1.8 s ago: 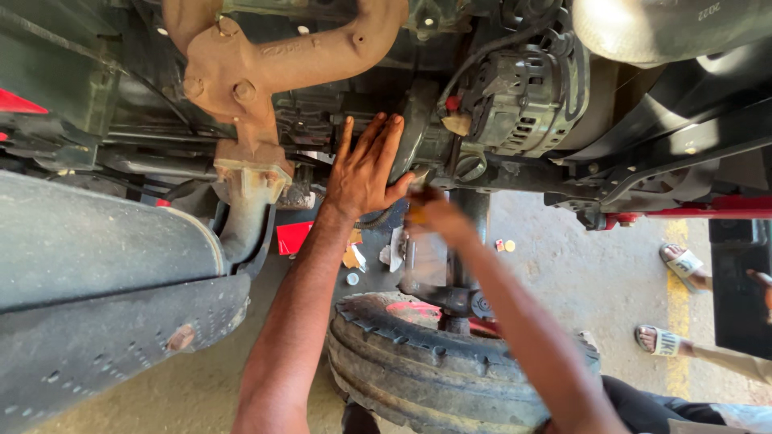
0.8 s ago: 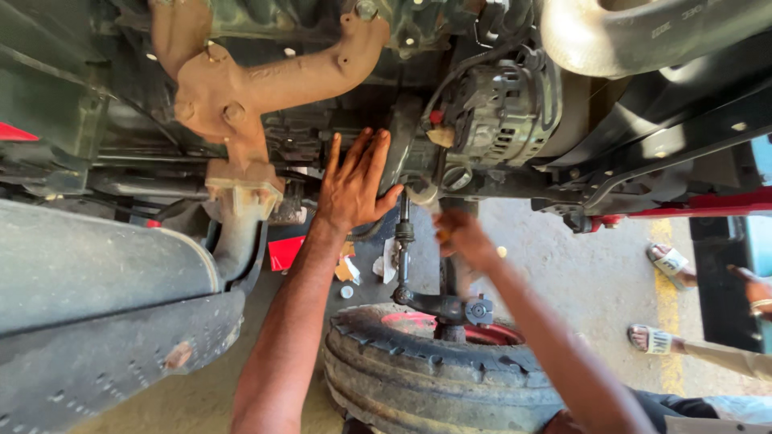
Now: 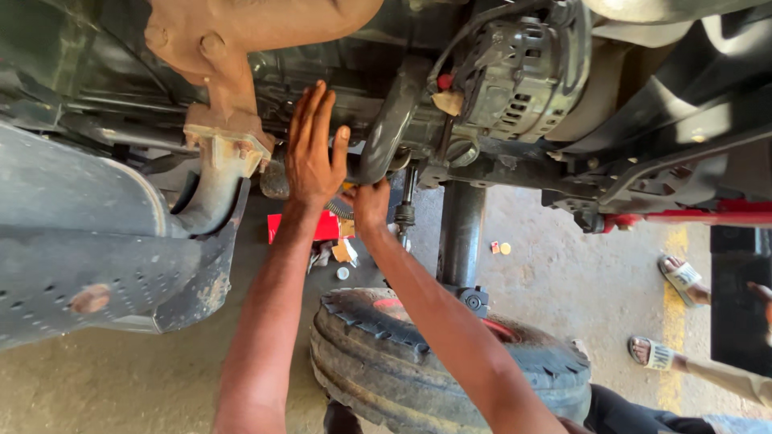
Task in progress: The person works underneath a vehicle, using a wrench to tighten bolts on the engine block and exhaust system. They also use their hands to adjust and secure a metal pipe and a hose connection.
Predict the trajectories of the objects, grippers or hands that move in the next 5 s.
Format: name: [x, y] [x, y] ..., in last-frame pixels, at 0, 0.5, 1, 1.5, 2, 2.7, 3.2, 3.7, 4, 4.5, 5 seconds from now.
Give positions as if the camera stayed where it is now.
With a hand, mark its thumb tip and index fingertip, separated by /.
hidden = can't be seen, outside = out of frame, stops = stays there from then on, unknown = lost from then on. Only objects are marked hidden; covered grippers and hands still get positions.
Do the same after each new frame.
double open-ended steel wrench with yellow band: [344, 193] [382, 226] [352, 191] [457, 203] [353, 223] [342, 195] [456, 193] [387, 232] [364, 208] [430, 230] [457, 177]
left hand: [344, 126]/[334, 93] [339, 130]/[326, 92] [336, 128]/[322, 86] [336, 125]/[323, 81] [333, 137]/[318, 93] stops
right hand: [362, 170]/[359, 165] [386, 200]/[381, 203] [365, 164]/[357, 161] [437, 185]/[441, 199] [366, 198]/[359, 199] [359, 168]/[351, 161] [422, 176]/[423, 186] [393, 206]/[386, 215] [378, 179]/[362, 186] [420, 202]/[416, 207] [434, 181]/[424, 169]

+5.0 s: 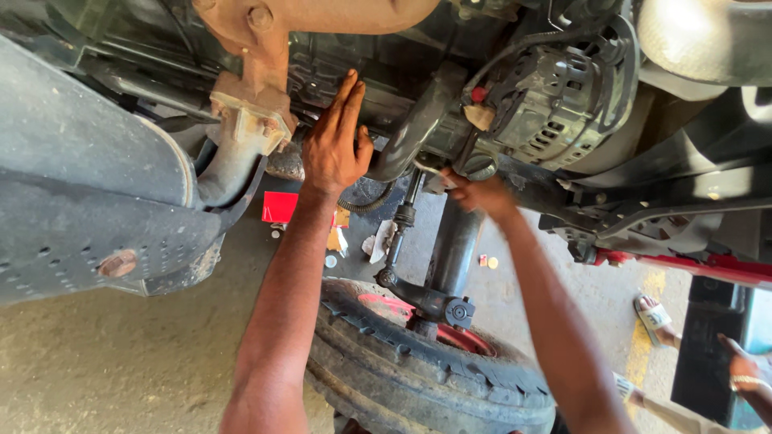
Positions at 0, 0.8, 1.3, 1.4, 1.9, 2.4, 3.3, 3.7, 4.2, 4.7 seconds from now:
double open-ended steel wrench with yellow band: [473, 189] [472, 187] [404, 213] [455, 208] [401, 217] [459, 212] [415, 224] [469, 186] [393, 212] [430, 228]
right hand: [450, 190]/[442, 176] [447, 179]/[447, 184] [411, 183]/[404, 186] [434, 181]/[432, 190] [408, 187]/[402, 194] [448, 193]/[442, 202] [416, 198]/[409, 202] [449, 183]/[447, 180] [411, 186]/[400, 183] [434, 218]/[425, 215]

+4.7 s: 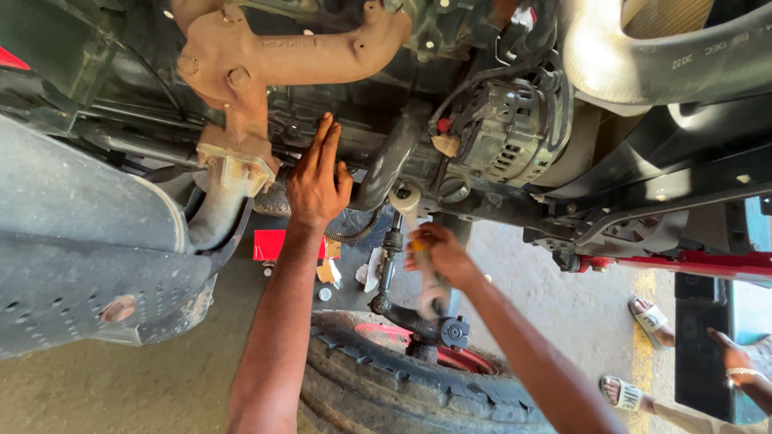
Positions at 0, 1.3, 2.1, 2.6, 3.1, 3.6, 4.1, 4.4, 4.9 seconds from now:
double open-ended steel wrench with yellow band: [420, 251] [450, 224] [443, 229] [385, 245] [428, 237] [376, 252] [352, 233] [357, 234] [361, 231]
right hand: [422, 241]/[413, 238] [428, 205]/[429, 218] [422, 207]/[425, 225] [391, 222]/[382, 223] [410, 212]/[411, 225] [381, 229]/[374, 233] [368, 207]/[359, 203] [371, 208]/[362, 205] [370, 206]/[366, 216]

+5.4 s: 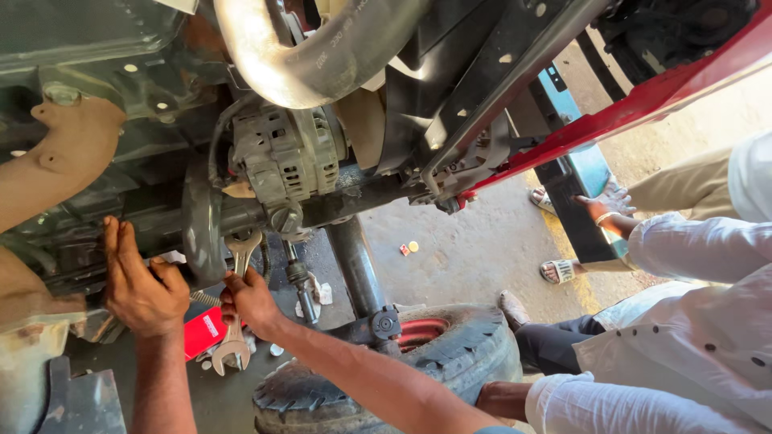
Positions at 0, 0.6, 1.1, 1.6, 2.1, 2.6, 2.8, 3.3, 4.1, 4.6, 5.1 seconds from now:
double open-ended steel wrench with yellow band: [236, 297] [239, 301] [236, 309] [238, 305] [238, 294] [227, 296] [232, 290] [246, 304] [253, 311] [249, 312] [275, 359]
left hand: [151, 254]/[126, 223] [148, 260]/[120, 226] [149, 271]/[117, 237] [138, 275]/[105, 241] [161, 251]/[140, 220] unknown
right hand: [227, 273]/[230, 280] [238, 288]/[231, 286] [226, 288]/[229, 291] [229, 291]/[231, 293] [234, 289]/[231, 289] [228, 301]/[228, 301] [230, 296]/[232, 299] [240, 322]/[238, 309] [241, 322]/[240, 319] [250, 334]/[238, 328] [290, 362]/[271, 347]

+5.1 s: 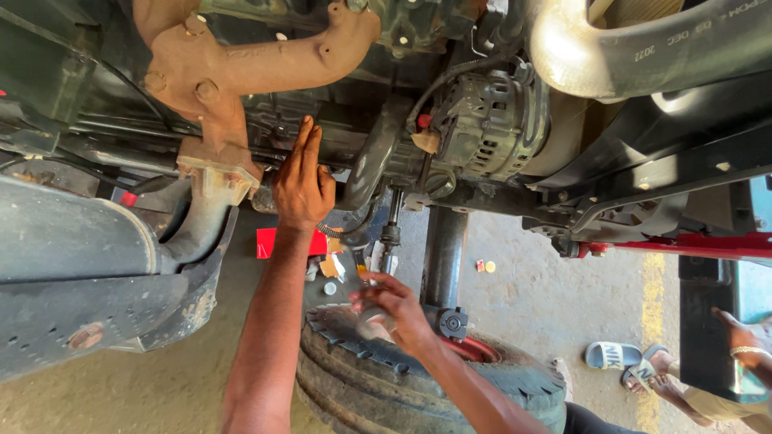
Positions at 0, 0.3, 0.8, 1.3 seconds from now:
double open-ended steel wrench with yellow band: [365, 283] [368, 284] [383, 282] [359, 250]
right hand: [377, 293]/[366, 272] [365, 296]/[358, 286] [390, 261]/[381, 259] [376, 210]/[362, 216]

